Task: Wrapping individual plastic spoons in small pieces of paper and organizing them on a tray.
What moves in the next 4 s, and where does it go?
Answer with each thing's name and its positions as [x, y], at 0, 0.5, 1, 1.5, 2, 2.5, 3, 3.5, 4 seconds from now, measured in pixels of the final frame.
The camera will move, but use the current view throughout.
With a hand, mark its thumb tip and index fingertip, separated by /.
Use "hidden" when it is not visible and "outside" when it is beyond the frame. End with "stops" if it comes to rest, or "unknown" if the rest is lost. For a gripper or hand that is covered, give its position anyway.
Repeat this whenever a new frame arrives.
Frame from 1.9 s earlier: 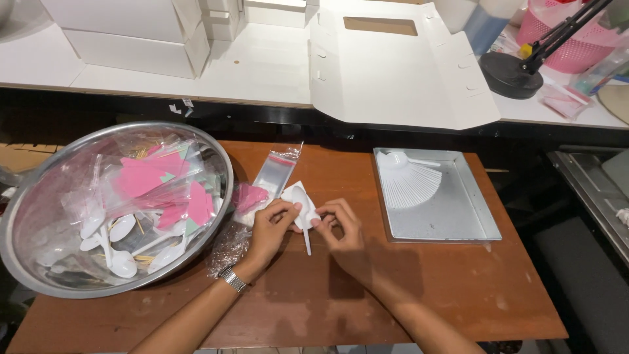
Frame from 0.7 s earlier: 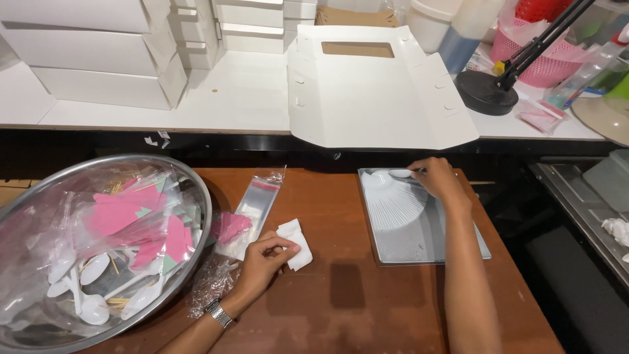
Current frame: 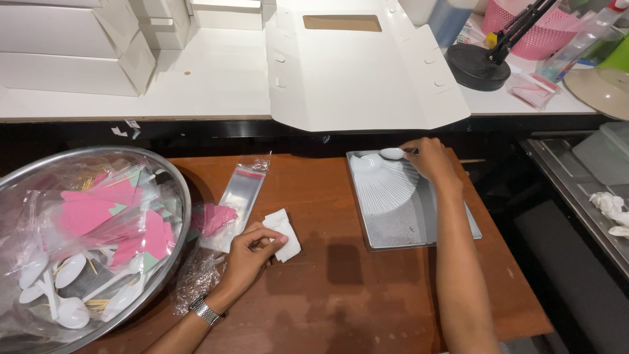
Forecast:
white plastic spoon: [403, 152] [396, 156] [387, 144] [390, 147] [386, 149] [384, 150] [378, 150] [382, 146] [398, 167]
white tissue paper: [282, 234] [282, 234] [281, 234] [282, 235] [282, 235] [283, 235] [283, 235] [284, 235] [265, 211]
left hand: [285, 239]/[285, 241] [285, 239]/[285, 242] [285, 240]/[284, 240] [285, 240]/[284, 240] [286, 240]/[285, 240] [287, 240]/[286, 240] [288, 241]/[287, 240] [287, 240]/[286, 241] [290, 245]/[281, 226]
right hand: [405, 154]/[400, 149] [397, 158]/[387, 152] [362, 166]/[387, 159] [375, 161]/[391, 160] [373, 160]/[383, 148] [371, 157]/[386, 145] [364, 162]/[382, 147] [369, 153]/[378, 157] [398, 170]/[418, 173]

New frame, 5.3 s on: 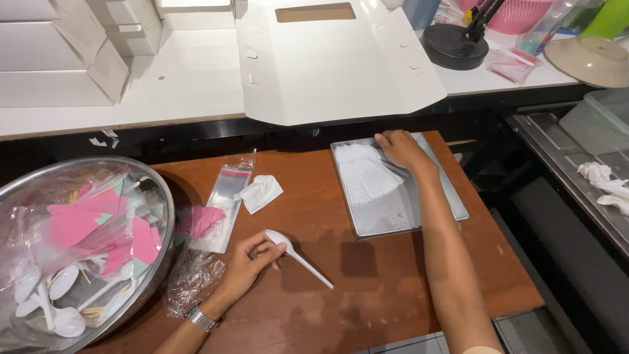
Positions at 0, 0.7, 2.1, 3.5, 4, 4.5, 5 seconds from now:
white plastic spoon: [296, 256] [333, 249] [363, 236] stops
left hand: [285, 247]/[284, 253] [321, 241]/[315, 250] [355, 227]/[356, 214] [353, 229]/[348, 228] stops
right hand: [378, 135]/[379, 137] [363, 147]/[362, 147] [356, 161]/[355, 152] [357, 175]/[361, 164] [358, 173]/[360, 160] [361, 174]/[363, 158] [351, 177]/[352, 161]

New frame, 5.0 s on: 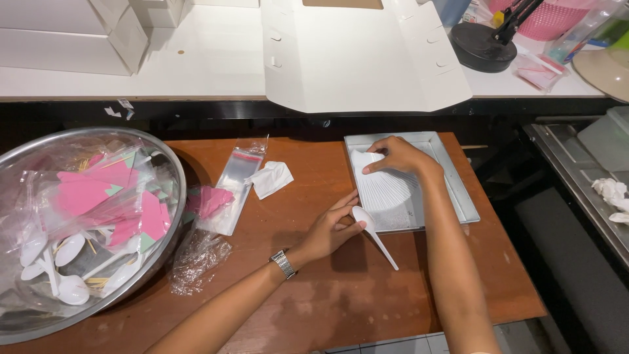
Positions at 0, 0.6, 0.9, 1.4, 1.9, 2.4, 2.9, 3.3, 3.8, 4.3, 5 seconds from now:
white plastic spoon: [374, 234] [373, 235] [373, 235] [373, 235] [372, 235] [372, 235] [372, 235] [372, 235] [350, 192] [268, 223] [257, 204]
left hand: [367, 225]/[362, 222] [366, 226]/[362, 222] [366, 226]/[362, 220] [365, 226]/[360, 222] [365, 225]/[358, 223] [366, 224]/[357, 225] [364, 225]/[358, 222] [365, 223]/[358, 225] [338, 188]/[332, 196] [262, 210]/[264, 213] [261, 197]/[272, 204]
right hand: [366, 172]/[367, 156] [360, 160]/[364, 141] [362, 160]/[366, 145] [359, 163]/[365, 142] [360, 163]/[365, 147] [358, 159]/[364, 147] [371, 125]/[368, 147] [375, 126]/[370, 145] [367, 150]/[372, 154] [293, 192]/[275, 177] [274, 186]/[268, 183]

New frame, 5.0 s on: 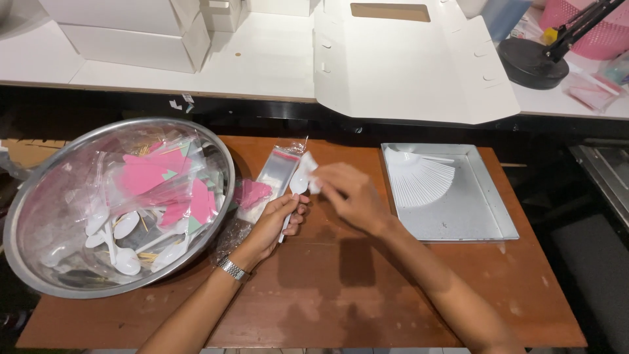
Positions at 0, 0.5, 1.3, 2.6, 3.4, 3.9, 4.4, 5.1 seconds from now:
white plastic spoon: [295, 200] [295, 199] [300, 207] [314, 189] [292, 194] [281, 187] [276, 190] [300, 198]
white tissue paper: [311, 172] [303, 175] [308, 192] [284, 209] [292, 207] [296, 205] [287, 211] [325, 221]
left hand: [299, 194]/[309, 202] [296, 200]/[308, 204] [299, 197]/[309, 213] [310, 201]/[313, 205] [289, 197]/[296, 188] [281, 191]/[285, 182] [280, 194]/[281, 192] [307, 201]/[303, 199]
right hand: [316, 183]/[311, 180] [307, 210]/[297, 182] [322, 202]/[309, 202] [294, 215]/[278, 203] [322, 220]/[290, 188] [306, 222]/[291, 207] [310, 222]/[281, 217] [306, 211]/[302, 195]

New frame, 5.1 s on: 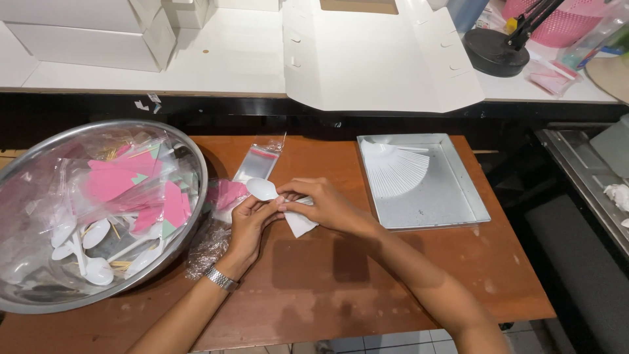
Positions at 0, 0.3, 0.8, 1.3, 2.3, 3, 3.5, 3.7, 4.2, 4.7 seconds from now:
white plastic spoon: [275, 197] [304, 164] [420, 141] [410, 144] hidden hidden hidden hidden hidden hidden
white tissue paper: [301, 217] [308, 196] [310, 214] stops
left hand: [283, 199]/[278, 197] [293, 208]/[286, 193] [297, 215]/[301, 206] [297, 216]/[302, 208] [300, 219]/[304, 212] [301, 219]/[305, 212] [303, 223]/[307, 217] stops
right hand: [281, 208]/[276, 193] [311, 166]/[300, 161] [421, 140]/[418, 137] [411, 143]/[399, 140] [392, 154]/[389, 148] [388, 162]/[386, 152] [382, 157]/[382, 143] [385, 156]/[383, 143] [381, 154]/[375, 142] [383, 154]/[369, 142]

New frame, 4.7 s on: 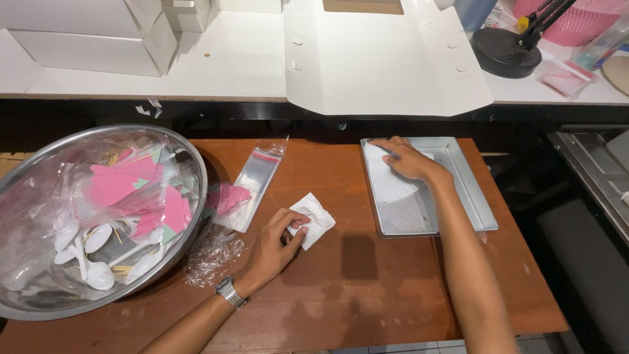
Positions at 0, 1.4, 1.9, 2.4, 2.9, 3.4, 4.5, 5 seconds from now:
left hand: [303, 231]/[306, 224] [301, 227]/[307, 223] [299, 226]/[306, 222] [300, 226]/[306, 222] [300, 225]/[306, 221] [301, 229]/[303, 229] [133, 211]/[134, 231] [95, 247]/[97, 245]
right hand: [386, 158]/[372, 146] [372, 164]/[379, 146] [371, 163]/[378, 147] [372, 165]/[376, 144] [373, 166]/[378, 145] [378, 159]/[383, 146] [308, 237]/[312, 229] [317, 222]/[326, 202]

